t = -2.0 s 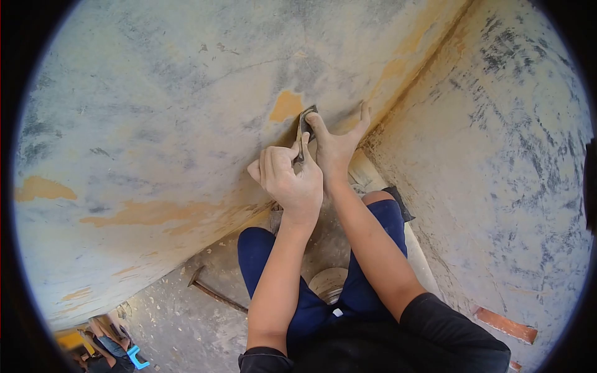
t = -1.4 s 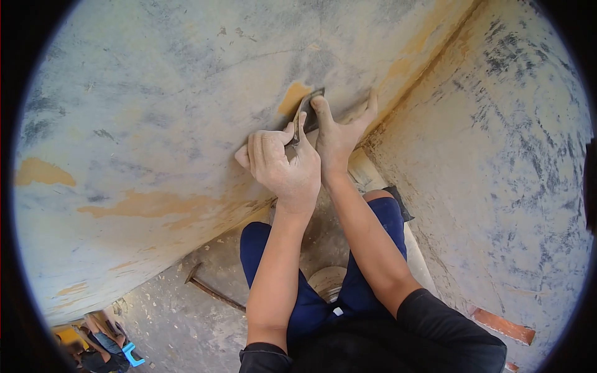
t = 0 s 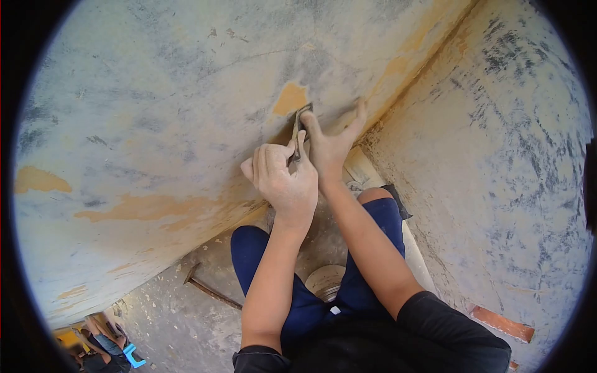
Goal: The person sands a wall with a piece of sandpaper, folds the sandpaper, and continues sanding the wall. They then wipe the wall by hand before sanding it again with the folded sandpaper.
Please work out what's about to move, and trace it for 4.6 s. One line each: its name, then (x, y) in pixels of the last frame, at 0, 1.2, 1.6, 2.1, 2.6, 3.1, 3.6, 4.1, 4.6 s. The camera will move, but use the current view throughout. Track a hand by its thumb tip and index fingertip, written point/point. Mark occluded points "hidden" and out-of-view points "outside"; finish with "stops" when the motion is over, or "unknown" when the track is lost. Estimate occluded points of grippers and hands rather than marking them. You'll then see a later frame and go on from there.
folded dark sandpaper: (302, 129) (269, 133) (270, 139) (260, 139) (270, 124) (270, 126) (273, 124) (268, 124) (264, 123)
left hand: (300, 136)/(292, 155) (263, 143)/(254, 165) (263, 146)/(257, 166) (249, 142)/(244, 167) (263, 131)/(256, 154) (265, 131)/(257, 156) (262, 128)/(254, 156) (258, 130)/(251, 154) (256, 130)/(246, 157)
right hand: (298, 117)/(363, 100) (269, 118)/(351, 85) (272, 122)/(346, 92) (267, 123)/(345, 89) (275, 103)/(356, 79) (268, 106)/(353, 79) (278, 105)/(357, 78) (271, 104)/(358, 74) (263, 102)/(359, 67)

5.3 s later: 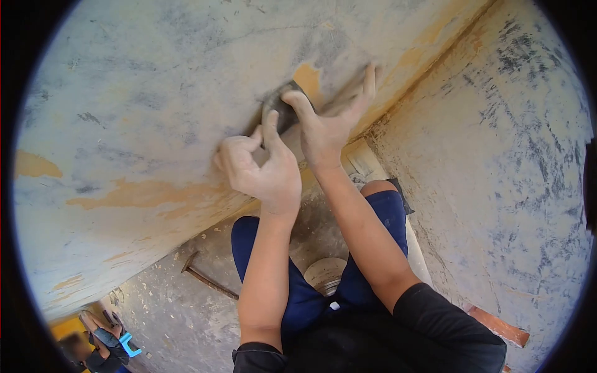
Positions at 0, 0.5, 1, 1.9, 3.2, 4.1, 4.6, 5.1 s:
folded dark sandpaper: (284, 111) (289, 116) (293, 119) (312, 141) (307, 173) (232, 198) (373, 106) (351, 100)
left hand: (275, 117)/(264, 143) (283, 121)/(272, 144) (284, 124)/(273, 148) (309, 145)/(298, 159) (295, 151)/(290, 144) (203, 188)/(210, 184) unknown
right hand: (289, 95)/(373, 69) (289, 98)/(375, 71) (295, 104)/(370, 82) (314, 125)/(353, 113) (319, 153)/(303, 144) (216, 209)/(204, 188) (363, 103)/(377, 74) (343, 98)/(358, 73)

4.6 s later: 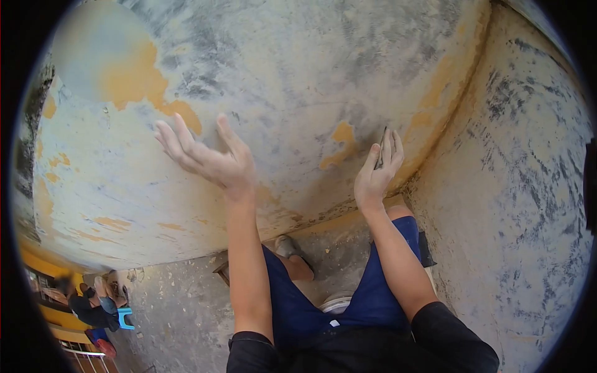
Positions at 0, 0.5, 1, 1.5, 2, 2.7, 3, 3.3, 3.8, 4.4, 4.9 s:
folded dark sandpaper: (382, 149) (372, 147) (372, 146) (369, 132) (360, 113) (370, 115) (370, 115) (370, 117) (369, 112) (368, 117) (388, 125)
left hand: (223, 111)/(180, 108) (300, 144)/(306, 121) (277, 156)/(229, 147) (292, 161)/(238, 150) (291, 159)/(239, 150) (291, 158)/(240, 149) (312, 160)/(273, 144) (322, 161)/(293, 143) (318, 160)/(287, 142) (316, 162)/(287, 144) (314, 161)/(279, 145)
right hand: (375, 146)/(386, 130) (366, 145)/(379, 130) (363, 147)/(378, 131) (356, 132)/(376, 112) (351, 117)/(362, 93) (358, 123)/(353, 99) (354, 121)/(352, 101) (356, 121)/(352, 101) (357, 125)/(352, 101) (358, 125)/(353, 100) (375, 134)/(383, 112)

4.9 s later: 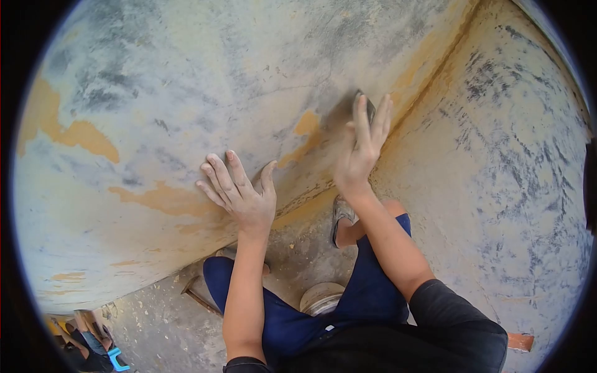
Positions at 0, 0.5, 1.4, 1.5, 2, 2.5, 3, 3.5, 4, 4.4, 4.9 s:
folded dark sandpaper: (365, 111) (319, 119) (305, 128) (300, 139) (307, 128) (295, 152) (313, 119) (301, 134) (293, 149) (297, 138) (291, 150)
left hand: (271, 162)/(226, 152) (258, 160)/(197, 156) stops
right hand: (347, 122)/(359, 96) (305, 126)/(324, 98) (291, 136)/(303, 104) (287, 143)/(307, 117) (290, 133)/(315, 103) (275, 157)/(300, 129) (286, 133)/(321, 102) (280, 147)/(308, 117) (272, 158)/(296, 128) (277, 148)/(305, 117) (270, 159)/(297, 128)

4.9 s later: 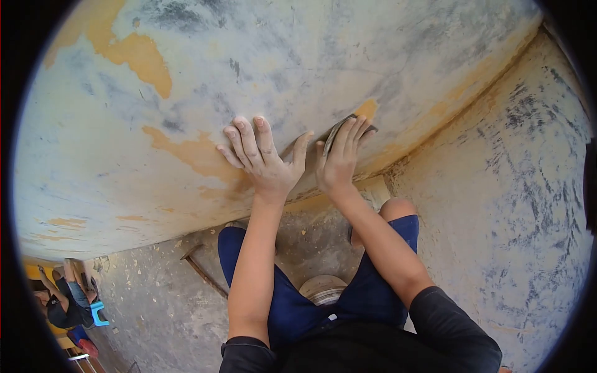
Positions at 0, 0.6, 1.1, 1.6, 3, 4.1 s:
folded dark sandpaper: (342, 133) (346, 132) (355, 124) (369, 106) (359, 115) (355, 125)
right hand: (318, 137)/(354, 113) (322, 139)/(355, 116) (331, 129)/(364, 106) (341, 113)/(379, 90) (332, 122)/(371, 98) (330, 134)/(363, 110)

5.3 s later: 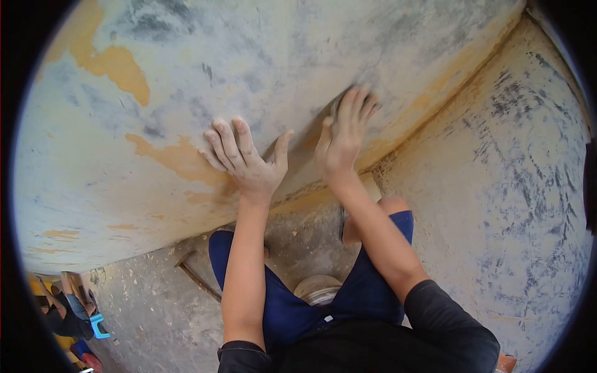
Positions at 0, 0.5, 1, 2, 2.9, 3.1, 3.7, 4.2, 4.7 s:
folded dark sandpaper: (349, 105) (330, 126) (334, 127) (340, 120) (355, 105) (336, 128) (341, 127) (347, 124) (339, 168)
right hand: (324, 115)/(352, 87) (308, 138)/(329, 110) (317, 134)/(340, 108) (320, 123)/(343, 97) (328, 112)/(358, 85) (310, 139)/(332, 112) (316, 134)/(336, 107) (323, 135)/(342, 107) (358, 145)/(337, 148)

